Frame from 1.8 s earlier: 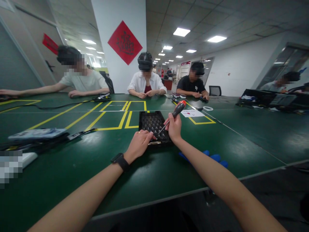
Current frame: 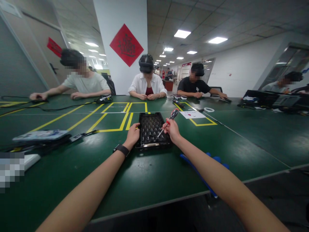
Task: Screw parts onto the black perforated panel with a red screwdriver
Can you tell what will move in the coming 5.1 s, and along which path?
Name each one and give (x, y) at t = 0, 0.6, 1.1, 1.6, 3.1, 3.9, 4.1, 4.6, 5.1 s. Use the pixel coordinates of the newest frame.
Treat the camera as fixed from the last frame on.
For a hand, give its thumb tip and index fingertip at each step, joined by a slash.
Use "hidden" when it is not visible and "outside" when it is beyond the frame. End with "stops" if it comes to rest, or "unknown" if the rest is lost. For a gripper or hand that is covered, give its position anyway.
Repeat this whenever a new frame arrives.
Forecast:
red and black screwdriver: (168, 122) (167, 118) (165, 118) (165, 118) (161, 117) stops
left hand: (137, 130)/(140, 123) (151, 131)/(153, 128) (159, 136)/(155, 136) (158, 136)/(156, 134) (157, 136)/(156, 136) (158, 137)/(157, 137) (158, 136)/(159, 137) (158, 137)/(157, 138) (159, 137)/(156, 137)
right hand: (168, 118)/(167, 120) (165, 117)/(165, 116) (162, 120)/(163, 116) (163, 120)/(160, 118) stops

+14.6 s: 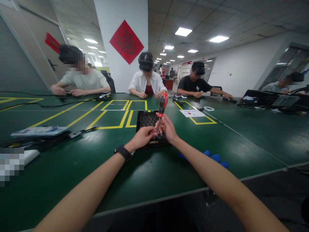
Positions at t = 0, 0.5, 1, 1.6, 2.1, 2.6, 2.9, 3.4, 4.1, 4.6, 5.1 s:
red and black screwdriver: (161, 113) (162, 114) (162, 114) (164, 114) (164, 114) (165, 113) (164, 114) (174, 113) (163, 121) (174, 116) (172, 116)
left hand: (158, 134)/(158, 135) (159, 135)/(155, 135) (158, 134)/(158, 135) (158, 133)/(159, 134) (160, 135)/(156, 135) (160, 134)/(157, 133) (160, 135)/(156, 135) (150, 124)/(150, 126) (144, 120)/(147, 125) (150, 125)/(149, 123) (153, 127)/(153, 126)
right hand: (163, 117)/(158, 115) (163, 118)/(158, 115) (164, 117)/(158, 115) (166, 117)/(159, 114) (165, 117)/(161, 115) (165, 117)/(161, 115) (163, 118)/(162, 117) (170, 113)/(168, 113) (159, 122)/(158, 120) (170, 114)/(168, 114) (170, 114)/(166, 115)

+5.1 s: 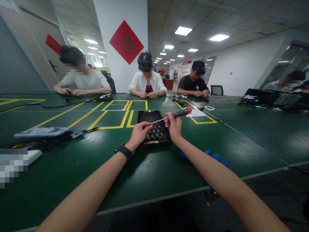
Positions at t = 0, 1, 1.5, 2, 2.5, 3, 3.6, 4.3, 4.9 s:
red and black screwdriver: (172, 116) (175, 117) (174, 117) (167, 124) (172, 116) (169, 118) (170, 117) (172, 116) (170, 114)
left hand: (153, 126)/(153, 126) (153, 126)/(155, 124) (153, 127)/(156, 125) (154, 128)/(157, 128) (153, 123)/(156, 133) (155, 125)/(157, 137) (157, 127)/(157, 139) (159, 127)/(158, 134) (161, 134)/(157, 135)
right hand: (170, 114)/(166, 115) (173, 114)/(170, 115) (169, 116)/(167, 117) (160, 126)/(159, 124) (166, 118)/(166, 122) (163, 120)/(164, 124) (164, 119)/(164, 122) (170, 113)/(168, 116) (167, 112)/(166, 116)

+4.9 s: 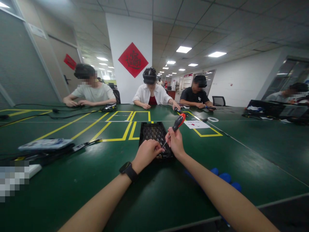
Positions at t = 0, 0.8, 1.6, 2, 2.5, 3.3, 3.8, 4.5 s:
red and black screwdriver: (174, 130) (168, 130) (170, 129) (167, 129) (167, 130) (166, 131) (166, 132) (168, 131)
right hand: (171, 128)/(169, 132) (170, 132)/(164, 130) stops

